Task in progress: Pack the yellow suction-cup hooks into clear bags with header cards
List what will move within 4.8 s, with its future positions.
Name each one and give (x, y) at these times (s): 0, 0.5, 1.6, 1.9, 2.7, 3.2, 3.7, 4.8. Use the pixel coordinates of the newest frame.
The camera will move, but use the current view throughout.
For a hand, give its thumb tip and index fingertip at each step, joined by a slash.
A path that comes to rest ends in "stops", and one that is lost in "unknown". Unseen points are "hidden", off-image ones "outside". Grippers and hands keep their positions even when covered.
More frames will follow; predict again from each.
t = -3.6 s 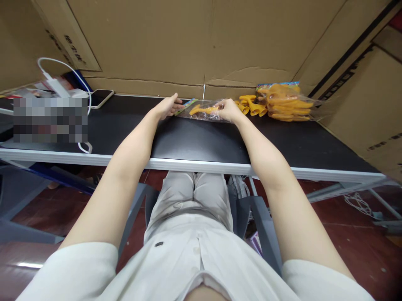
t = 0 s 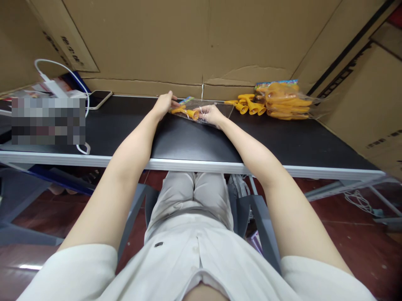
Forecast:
clear bag with header card: (199, 111) (198, 112) (184, 107) (182, 107) (189, 110) (195, 113) stops
yellow suction-cup hook: (185, 111) (185, 112) (171, 109) (170, 109) (177, 113) (182, 115) (185, 115) (188, 115)
yellow suction-cup hook: (235, 103) (235, 103) (235, 103) (234, 104) (205, 108) (198, 108) (192, 106) (194, 106)
left hand: (176, 80)/(182, 98) (178, 87)/(182, 100) (167, 98)/(166, 101) (165, 103)/(165, 103) unknown

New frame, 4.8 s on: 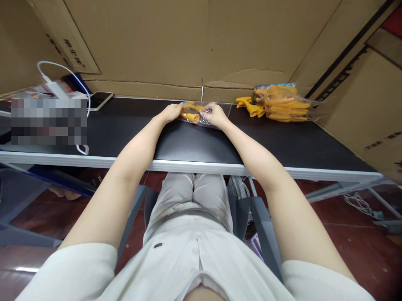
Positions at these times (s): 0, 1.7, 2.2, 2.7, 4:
clear bag with header card: (197, 114) (199, 116) (189, 113) (187, 112) (195, 117)
yellow suction-cup hook: (188, 117) (186, 120) (178, 117) (175, 116) hidden
yellow suction-cup hook: (194, 108) (195, 108) (187, 108) (184, 107) hidden
yellow suction-cup hook: hidden hidden hidden (238, 112) (207, 111)
left hand: (182, 102)/(183, 110) (187, 106)/(187, 110) (174, 105)/(171, 107) (170, 104)/(166, 107) unknown
right hand: (198, 114)/(201, 113) (185, 126)/(189, 125) (236, 101)/(232, 98) (238, 107)/(234, 106) (210, 115)/(213, 113)

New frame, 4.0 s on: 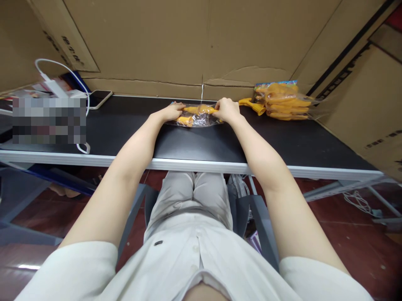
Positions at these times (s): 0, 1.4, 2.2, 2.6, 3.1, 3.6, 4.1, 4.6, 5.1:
yellow suction-cup hook: (207, 110) (206, 110) (192, 109) stops
right hand: (211, 114)/(213, 111) (212, 115)/(211, 113) (210, 113)/(206, 109) (198, 117)/(200, 113) (198, 116)/(198, 113) (191, 121)/(196, 125) (189, 122)/(191, 124) (197, 119)/(193, 120) (203, 113)/(203, 115)

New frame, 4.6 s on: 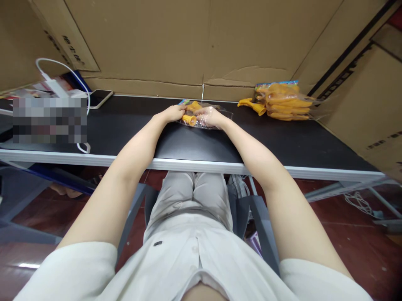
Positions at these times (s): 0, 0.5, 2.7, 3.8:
clear bag with header card: (200, 115) (198, 114) (188, 109) (195, 113)
yellow suction-cup hook: (187, 120) (187, 119) (177, 115) hidden
yellow suction-cup hook: (196, 107) (196, 108) (181, 104) hidden
yellow suction-cup hook: (252, 105) (252, 105) (225, 110) (205, 114)
left hand: (184, 113)/(189, 108) (183, 115)/(189, 110) (171, 110)/(173, 106) unknown
right hand: (197, 119)/(193, 121) (203, 113)/(203, 115) (229, 114)/(224, 111) (202, 118)/(204, 115)

